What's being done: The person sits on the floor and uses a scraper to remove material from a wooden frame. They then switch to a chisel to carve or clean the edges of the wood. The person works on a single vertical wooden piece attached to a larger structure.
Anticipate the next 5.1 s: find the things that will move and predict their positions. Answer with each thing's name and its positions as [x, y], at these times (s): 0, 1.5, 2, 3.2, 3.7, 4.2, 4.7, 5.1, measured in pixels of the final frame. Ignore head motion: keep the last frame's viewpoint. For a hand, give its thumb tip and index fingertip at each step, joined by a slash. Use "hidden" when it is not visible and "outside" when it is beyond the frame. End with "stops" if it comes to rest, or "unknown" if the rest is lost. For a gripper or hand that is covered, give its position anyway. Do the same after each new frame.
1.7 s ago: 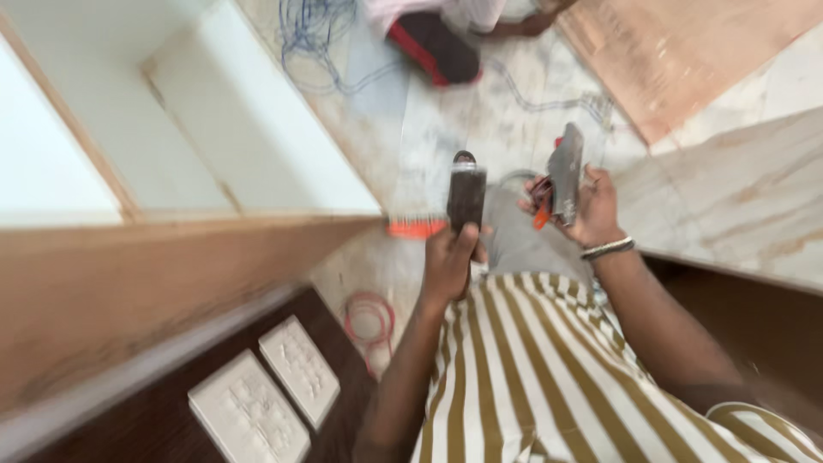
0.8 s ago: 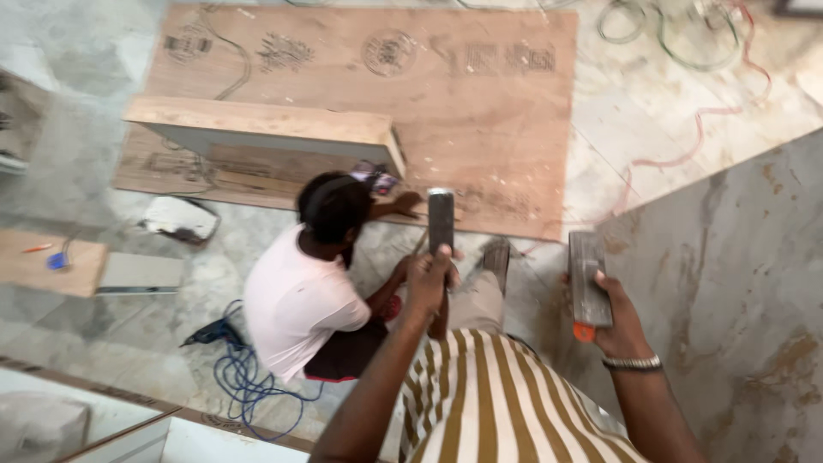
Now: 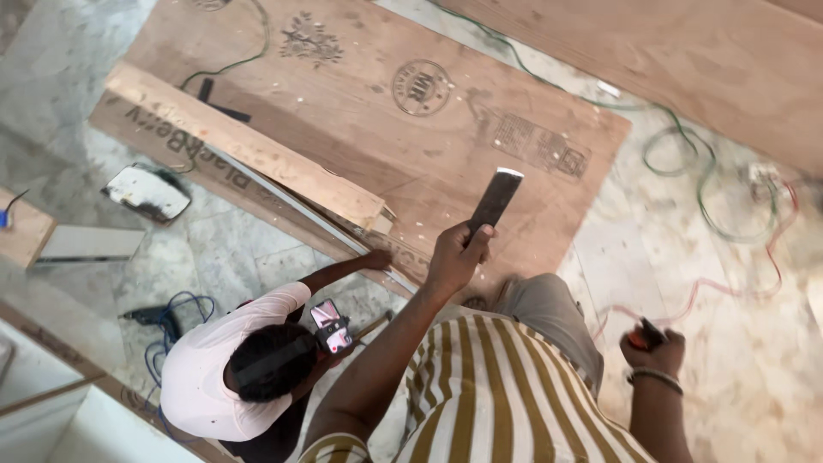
wooden-handled chisel: [478, 231] [450, 369] [326, 327] [232, 65] [339, 74] [415, 81] [371, 204] [351, 208]
metal hand plane with red knob: [649, 336] [637, 269] [598, 210] [390, 179] [416, 178] [404, 217] [251, 294] [300, 330]
white plastic bucket with lid: hidden hidden [434, 40] [434, 40] [395, 134] [410, 152] [347, 241] [319, 253]
left hand: [489, 229]/[492, 240] [478, 368]/[466, 385] [344, 314]/[345, 329] [252, 75]/[239, 75] [333, 95]/[330, 87] [403, 104]/[403, 86] [359, 226]/[375, 219] [323, 234]/[347, 223]
right hand: [673, 319]/[649, 308] [638, 252]/[626, 254] [608, 195]/[598, 192] [390, 172]/[391, 170] [416, 169]/[412, 180] [405, 214]/[403, 219] [269, 292]/[268, 290] [304, 317]/[310, 321]

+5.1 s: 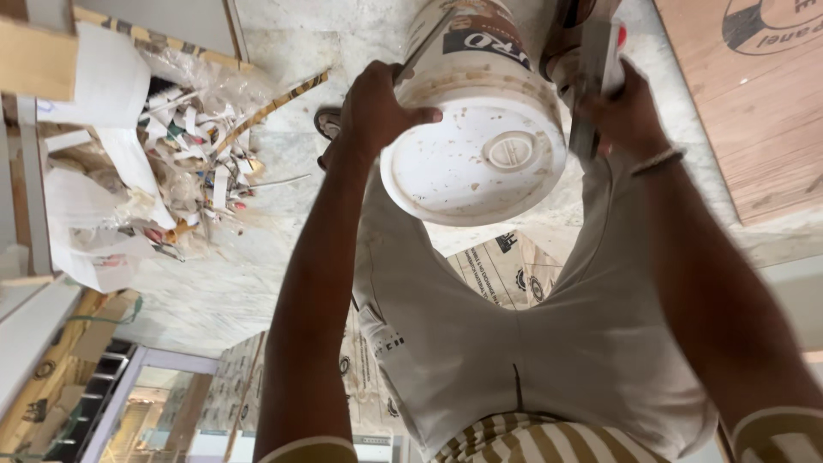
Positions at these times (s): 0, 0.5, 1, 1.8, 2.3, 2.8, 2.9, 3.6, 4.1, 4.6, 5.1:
wooden-handled chisel: [383, 93] [416, 104] [363, 71] [295, 13] outside [383, 7] outside [323, 55] stops
metal hand plane with red knob: [595, 84] [539, 51] outside outside outside outside outside outside outside hidden hidden
white plastic bucket with lid: [473, 126] [474, 134] hidden hidden hidden [475, 109] stops
left hand: [441, 120]/[407, 79] [465, 132]/[424, 99] [384, 76]/[388, 84] [307, 31]/outside outside outside outside [435, 160]/[412, 160] outside outside outside
right hand: [574, 87]/[578, 66] [524, 57]/[535, 33] outside outside outside unknown

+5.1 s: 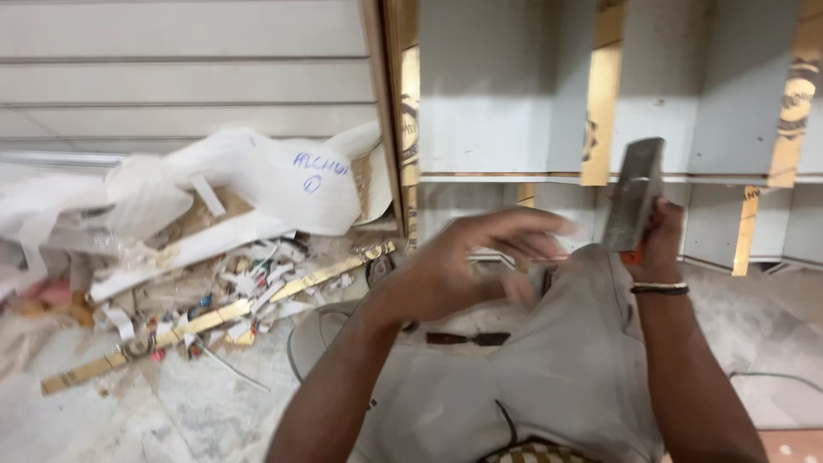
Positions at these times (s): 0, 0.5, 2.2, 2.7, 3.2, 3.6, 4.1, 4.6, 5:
metal hand plane with red knob: [634, 195] [633, 200] [601, 159] [605, 167] [610, 195] [614, 259] [618, 210] [630, 117] [609, 200]
left hand: [513, 298]/[545, 247] [530, 247]/[515, 229] unknown
right hand: [663, 197]/[631, 186] [667, 202]/[632, 188] [631, 169]/[620, 190] [628, 176]/[621, 193] [634, 195]/[622, 215] [642, 248]/[628, 270] [644, 199]/[634, 219] [655, 127]/[640, 148] [626, 203]/[618, 211]

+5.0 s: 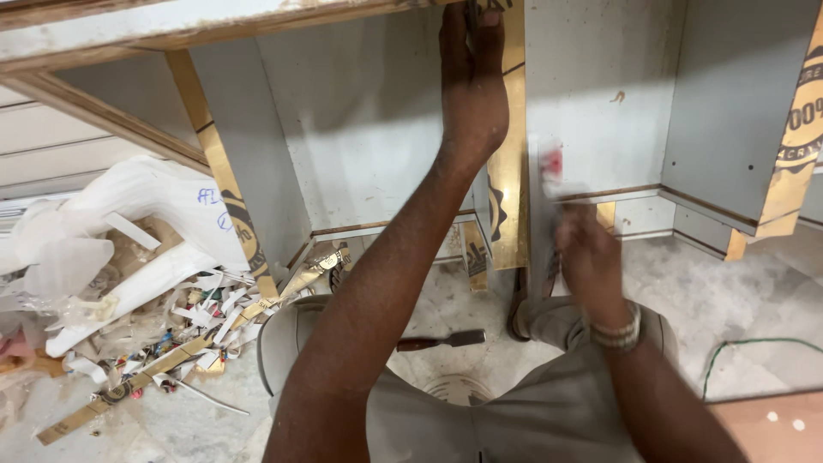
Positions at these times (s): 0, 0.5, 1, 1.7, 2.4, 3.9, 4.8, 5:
metal hand plane with red knob: [543, 221] [542, 333] [542, 247] [539, 306] [535, 331] [534, 129] [529, 255] [530, 284]
left hand: [491, 29]/outside [487, 47]/[488, 14] [485, 67]/[495, 35] [486, 67]/[493, 33] [478, 47]/[476, 19] [471, 80]/[478, 49] [473, 68]/[469, 20] [470, 58]/[468, 19]
right hand: [560, 227]/[556, 232] [560, 311]/[557, 315] [563, 238]/[557, 240] [556, 303]/[555, 310] [554, 314]/[554, 321] [560, 127]/[553, 144] [553, 253]/[542, 250] [543, 289]/[543, 290]

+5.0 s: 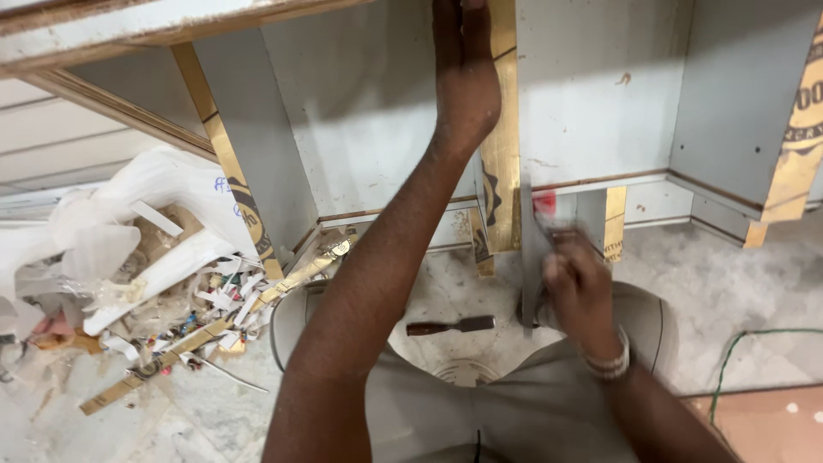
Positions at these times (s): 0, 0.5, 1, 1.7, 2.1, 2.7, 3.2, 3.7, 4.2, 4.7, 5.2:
metal hand plane with red knob: [536, 257] [546, 289] [541, 174] [598, 157] [591, 219] [588, 223] [587, 221] [591, 218] [583, 219] [583, 222] [526, 264]
left hand: [475, 35]/outside [486, 32]/outside [481, 59]/[487, 36] [470, 61]/[473, 50] [492, 174]/[486, 118] [487, 198]/[484, 196] [480, 179]/[486, 162] [506, 258]/[505, 250] [477, 360]/[466, 346] [493, 284]/[496, 223] [435, 274]/[436, 264]
right hand: [549, 261]/[549, 262] [564, 269]/[560, 282] [563, 172]/[556, 183] [642, 150]/[602, 150] [628, 220]/[578, 211] [628, 229]/[569, 220] [628, 227]/[570, 220] [632, 223]/[572, 218] [616, 227]/[553, 228] [617, 228]/[561, 226] [552, 264]/[530, 247]

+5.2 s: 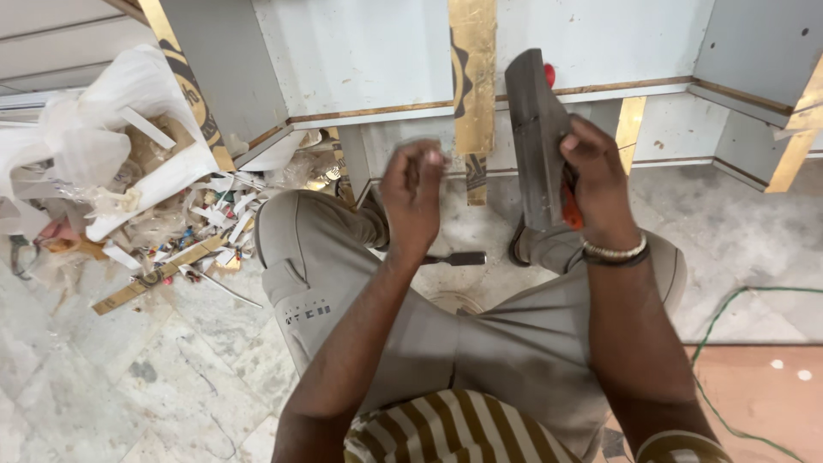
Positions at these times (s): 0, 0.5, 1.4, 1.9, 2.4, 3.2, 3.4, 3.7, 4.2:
metal hand plane with red knob: [540, 141] [544, 166] [537, 122] [548, 80] [594, 107] [516, 145] [520, 60] outside outside
left hand: [436, 153]/[439, 144] outside outside [494, 13]/outside [485, 132]/[416, 66] outside outside outside outside
right hand: [569, 138]/[548, 124] [566, 153]/[544, 157] [561, 103]/[548, 134] [586, 81]/[565, 102] [655, 110]/[583, 81] [546, 147]/[545, 160] [544, 42]/[537, 58] outside outside

